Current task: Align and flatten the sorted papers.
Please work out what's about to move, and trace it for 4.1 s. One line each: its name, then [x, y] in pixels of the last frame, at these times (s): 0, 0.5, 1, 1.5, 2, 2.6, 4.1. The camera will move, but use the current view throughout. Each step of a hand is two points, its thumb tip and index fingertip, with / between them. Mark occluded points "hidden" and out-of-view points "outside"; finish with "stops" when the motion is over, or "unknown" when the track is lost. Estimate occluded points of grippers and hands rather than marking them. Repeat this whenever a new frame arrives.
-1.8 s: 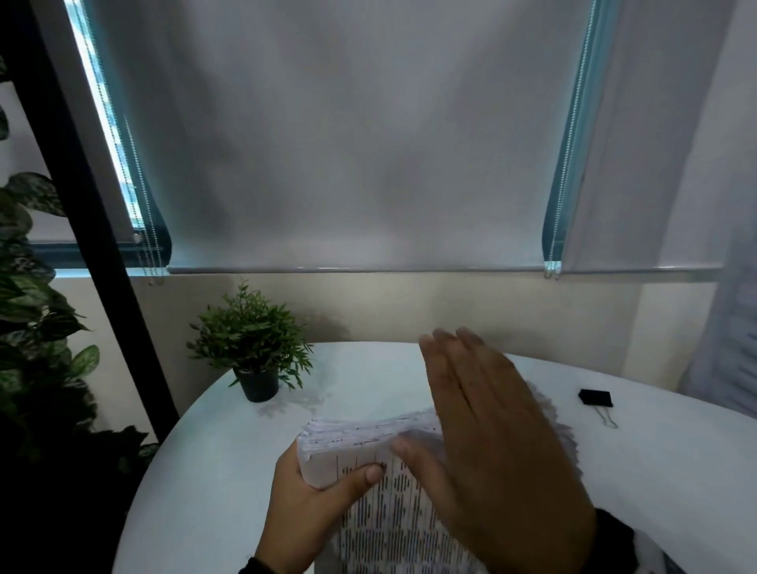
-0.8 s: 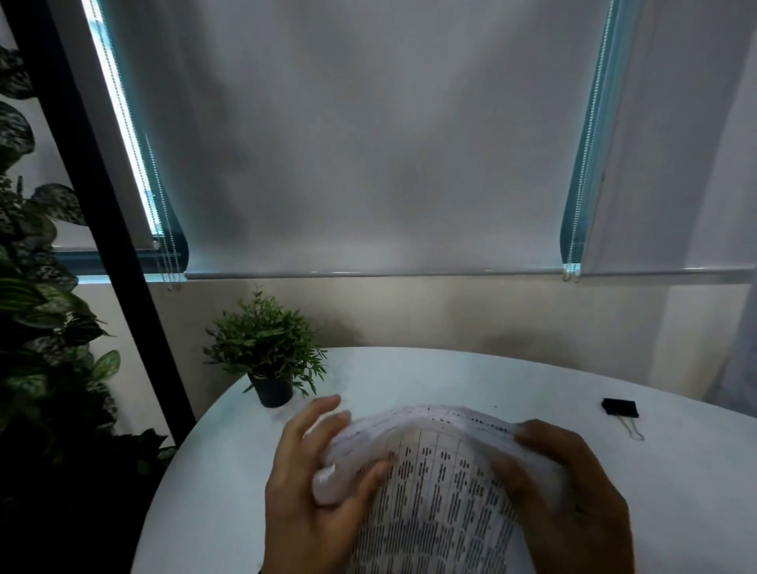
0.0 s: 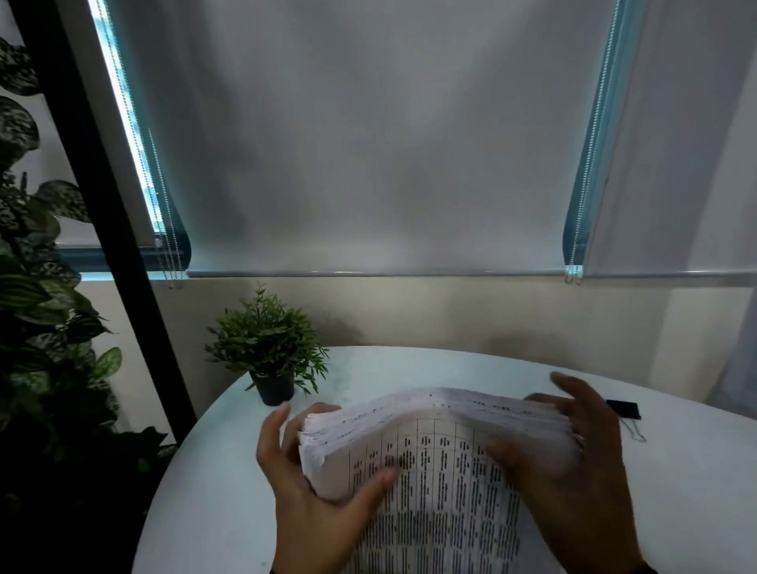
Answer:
stack of printed papers: [438, 479] [442, 484] [439, 495] [476, 495] [444, 497] [440, 512] [473, 467]
left hand: [400, 482]/[312, 403] [390, 493]/[356, 441] [402, 507]/[380, 488] unknown
right hand: [482, 460]/[540, 384] [473, 495]/[516, 438] [471, 502]/[493, 449] [287, 496]/[327, 442] [373, 500]/[396, 423] [490, 480]/[482, 411] [294, 484]/[325, 421]

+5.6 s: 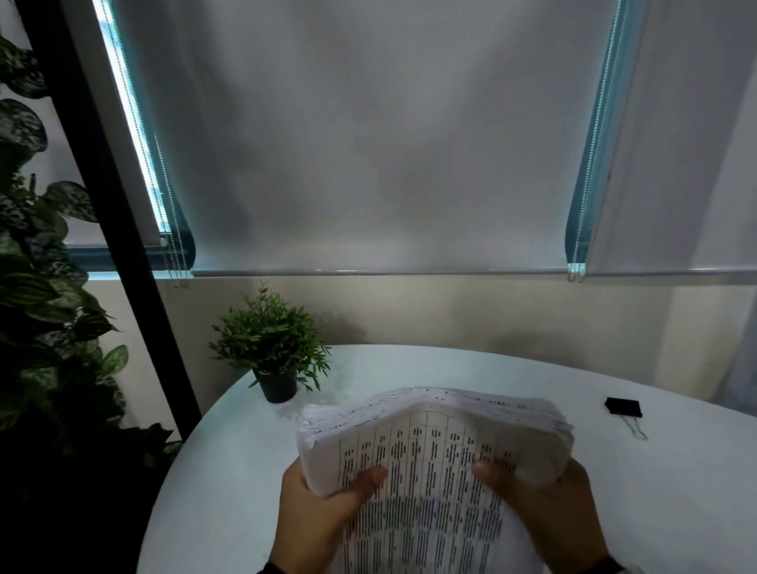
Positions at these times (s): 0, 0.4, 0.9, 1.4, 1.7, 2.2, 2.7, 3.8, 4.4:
stack of printed papers: [432, 479] [437, 484] [433, 481] [436, 484] [427, 472] [429, 477] [468, 464] [428, 473] [424, 481]
left hand: [398, 493]/[371, 447] [403, 520]/[371, 443] [386, 448]/[331, 370] [362, 424]/[331, 378] [381, 424]/[361, 413] [391, 446]/[331, 385] [372, 442]/[363, 416] [380, 428]/[356, 408] [382, 429]/[325, 381]
right hand: [476, 477]/[495, 433] [492, 521]/[493, 433] [486, 456]/[551, 387] [495, 456]/[521, 426] [470, 428]/[509, 422] [475, 448]/[516, 426] [302, 465]/[325, 422] [484, 419]/[498, 404] [481, 429]/[499, 420]

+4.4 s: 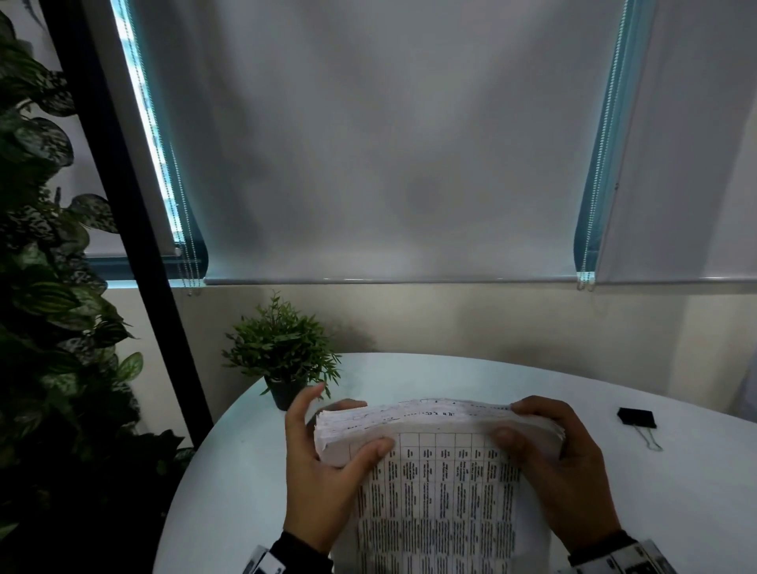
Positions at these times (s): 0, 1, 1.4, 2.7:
left hand: [395, 435]/[340, 388] [402, 464]/[361, 411] [396, 446]/[374, 419] [402, 457]/[378, 424]
right hand: [494, 437]/[512, 427] [469, 463]/[524, 418] [474, 454]/[504, 418] [488, 440]/[503, 424]

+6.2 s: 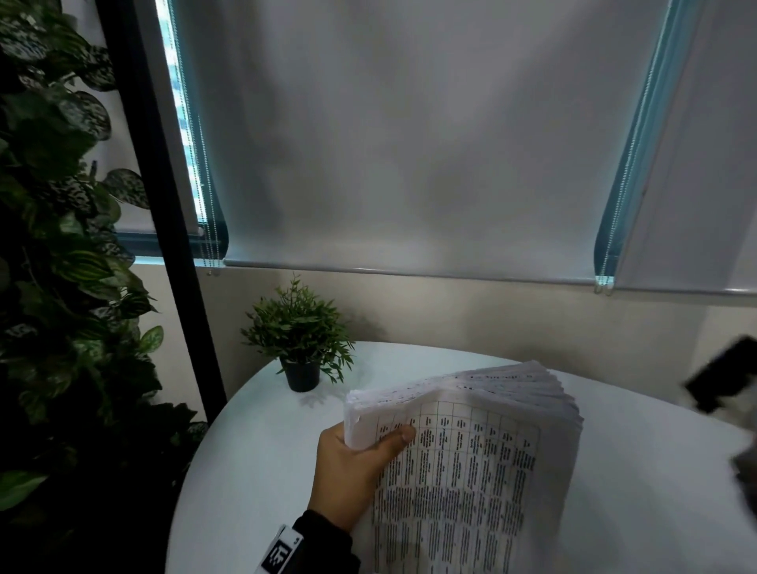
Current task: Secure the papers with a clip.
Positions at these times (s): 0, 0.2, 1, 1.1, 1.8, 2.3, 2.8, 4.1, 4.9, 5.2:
stack of printed papers: [461, 473] [466, 470] [473, 457] [473, 457] [469, 464] [469, 468] [468, 472] [470, 471] [468, 467] [471, 474]
black binder clip: hidden [485, 443] [501, 429] [500, 428] [498, 428] [500, 431] [502, 432] [447, 476] [434, 488] [447, 511]
left hand: [420, 435]/[409, 419] [422, 440]/[415, 431] [435, 464]/[431, 439] [433, 464]/[429, 438] [440, 474]/[435, 463] [437, 474]/[435, 455] [438, 470]/[438, 464] [434, 463]/[426, 442] [427, 457]/[428, 445] [428, 462]/[422, 448]

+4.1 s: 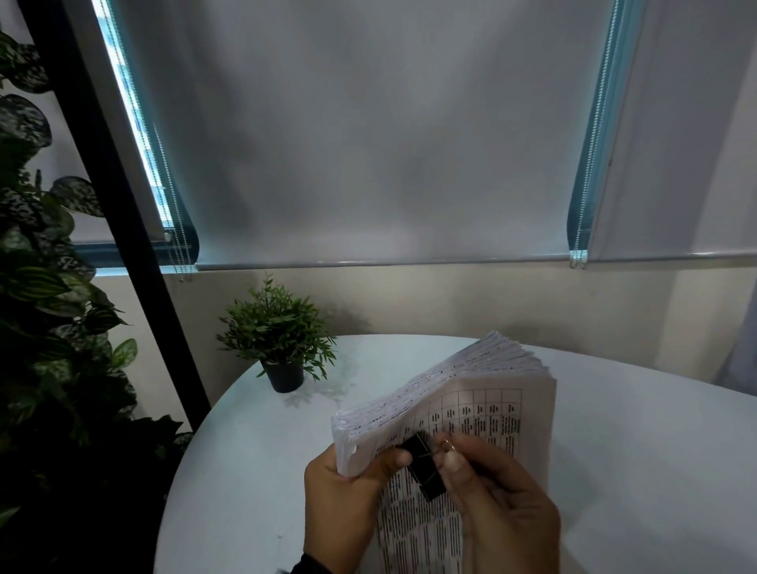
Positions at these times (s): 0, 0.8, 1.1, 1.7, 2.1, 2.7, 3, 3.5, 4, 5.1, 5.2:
stack of printed papers: [450, 456] [447, 452] [452, 459] [445, 461] [446, 460] [444, 467] [442, 467] [445, 459] [439, 463] [450, 477] [451, 477]
black binder clip: [423, 465] [414, 477] [427, 500] [470, 441] [484, 411] [455, 382] [442, 386] [422, 381] [425, 392] [460, 389] [456, 397]
right hand: [447, 490]/[444, 441] [410, 528]/[427, 507] [420, 555]/[435, 466] [480, 529]/[485, 392] [486, 468]/[512, 408] [489, 393]/[489, 372] [473, 384]/[476, 371] [453, 368]/[454, 355] [450, 394]/[452, 379] [507, 413]/[487, 385] [497, 423]/[481, 398]

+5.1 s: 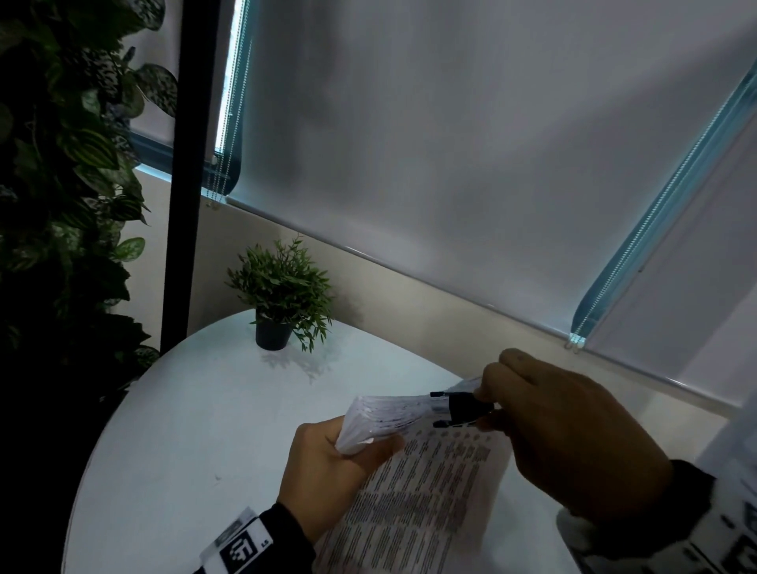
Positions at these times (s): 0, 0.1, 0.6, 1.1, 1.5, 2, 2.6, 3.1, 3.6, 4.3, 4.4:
stack of printed papers: [414, 485] [415, 486] [418, 484] [420, 486] [427, 500] [432, 500] [426, 483] [420, 491] [414, 455] [409, 433] [404, 441]
black binder clip: [459, 409] [451, 416] [444, 400] [452, 402] [434, 424] [431, 419] [442, 404] [444, 412] [421, 350] [423, 349] [414, 373]
left hand: [399, 445]/[383, 439] [400, 444]/[384, 436] [404, 444]/[394, 431] [405, 450]/[390, 451] [413, 453]/[405, 447] [415, 453]/[409, 424] [402, 440]/[396, 420] [409, 445]/[403, 411] [375, 380]/[377, 367] [355, 433]/[344, 438] [355, 436]/[338, 448]
right hand: [491, 448]/[490, 416] [476, 455]/[479, 425] [479, 433]/[477, 414] [468, 400]/[461, 381] [446, 396]/[426, 382] [446, 410]/[424, 382] [481, 339]/[465, 331] [421, 454]/[435, 419] [472, 529]/[491, 442] [467, 449]/[462, 453] [456, 452]/[456, 460]

